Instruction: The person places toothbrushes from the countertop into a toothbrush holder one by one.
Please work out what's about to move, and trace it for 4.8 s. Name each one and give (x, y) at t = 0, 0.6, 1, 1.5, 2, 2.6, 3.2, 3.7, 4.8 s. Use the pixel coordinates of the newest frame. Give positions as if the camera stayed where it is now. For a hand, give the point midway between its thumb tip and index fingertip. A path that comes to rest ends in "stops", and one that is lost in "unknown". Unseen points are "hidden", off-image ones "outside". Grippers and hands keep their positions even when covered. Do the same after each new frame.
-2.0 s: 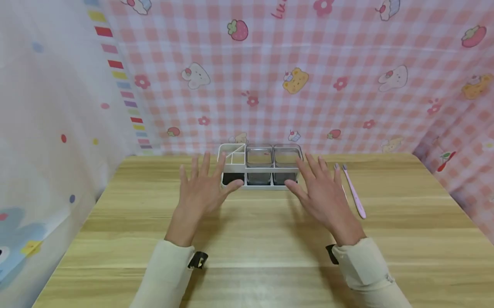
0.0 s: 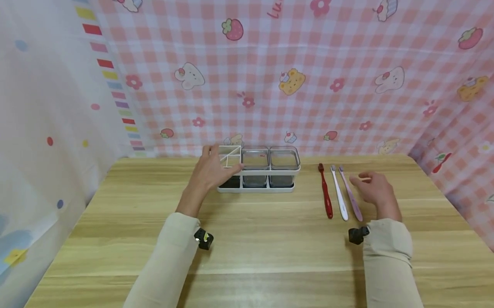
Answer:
pink toothbrush: (350, 193) (350, 193) (350, 193) (349, 191) (348, 191) (353, 187) (350, 174) (346, 168) (330, 155)
right hand: (349, 175) (342, 175) (340, 177) (338, 181) (339, 181) (344, 172) (346, 159) (346, 154) (330, 140)

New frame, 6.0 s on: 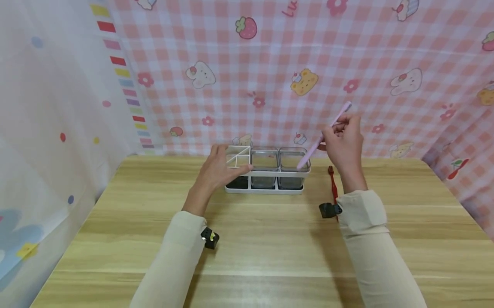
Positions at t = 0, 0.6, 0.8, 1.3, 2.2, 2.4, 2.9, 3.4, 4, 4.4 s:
pink toothbrush: (324, 135) (309, 129) (303, 128) (290, 124) (268, 125) (267, 125) (265, 126) (261, 129) (259, 134) (256, 138)
right hand: (326, 125) (312, 120) (307, 118) (293, 114) (269, 115) (268, 115) (265, 117) (261, 120) (258, 125) (256, 129)

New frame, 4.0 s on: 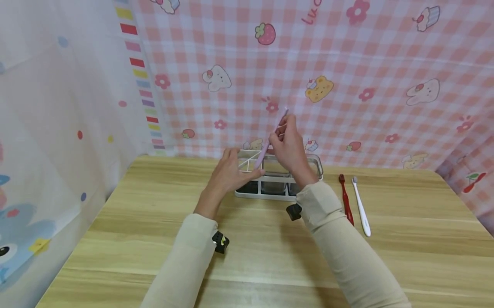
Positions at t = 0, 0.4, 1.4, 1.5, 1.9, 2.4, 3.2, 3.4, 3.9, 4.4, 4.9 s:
pink toothbrush: (272, 139) (269, 143) (264, 151) (264, 151) (262, 154) (261, 157) stops
right hand: (272, 130) (269, 134) (264, 143) (264, 143) (262, 146) (260, 150) (260, 155) (261, 155) (274, 147) (297, 145) (316, 143)

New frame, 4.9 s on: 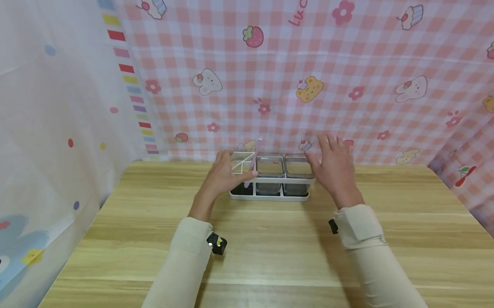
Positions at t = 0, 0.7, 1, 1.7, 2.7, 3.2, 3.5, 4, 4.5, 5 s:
white toothbrush: (355, 204) (355, 204) (355, 204) (355, 204) (353, 205) (354, 204) (357, 202) (359, 195) (354, 180) (347, 169)
right hand: (309, 142) (329, 150) (336, 158) (340, 169) (343, 191) (347, 189) (352, 185) (356, 179) (354, 166) (350, 155)

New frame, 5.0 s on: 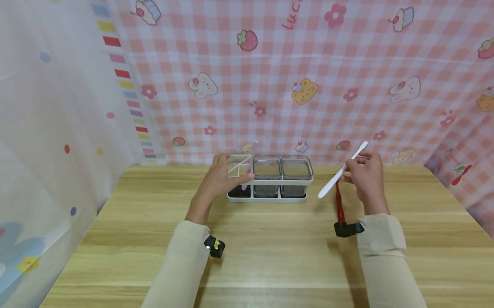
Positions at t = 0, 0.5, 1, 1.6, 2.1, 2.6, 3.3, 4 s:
white toothbrush: (343, 170) (339, 159) (339, 151) (330, 140) (318, 135) (303, 134) (281, 140) (272, 142)
right hand: (346, 156) (344, 144) (344, 138) (337, 130) (325, 125) (311, 125) (288, 131) (278, 131)

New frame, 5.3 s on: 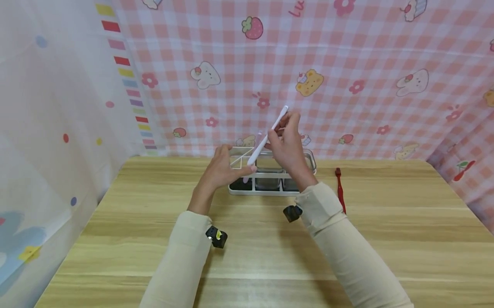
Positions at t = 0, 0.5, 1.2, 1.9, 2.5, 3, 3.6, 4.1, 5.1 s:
white toothbrush: (267, 136) (265, 137) (260, 142) (258, 146) (255, 151) (253, 155) (253, 158) stops
right hand: (271, 126) (270, 127) (264, 131) (260, 135) (256, 140) (255, 143) (254, 148) (253, 151) (264, 149)

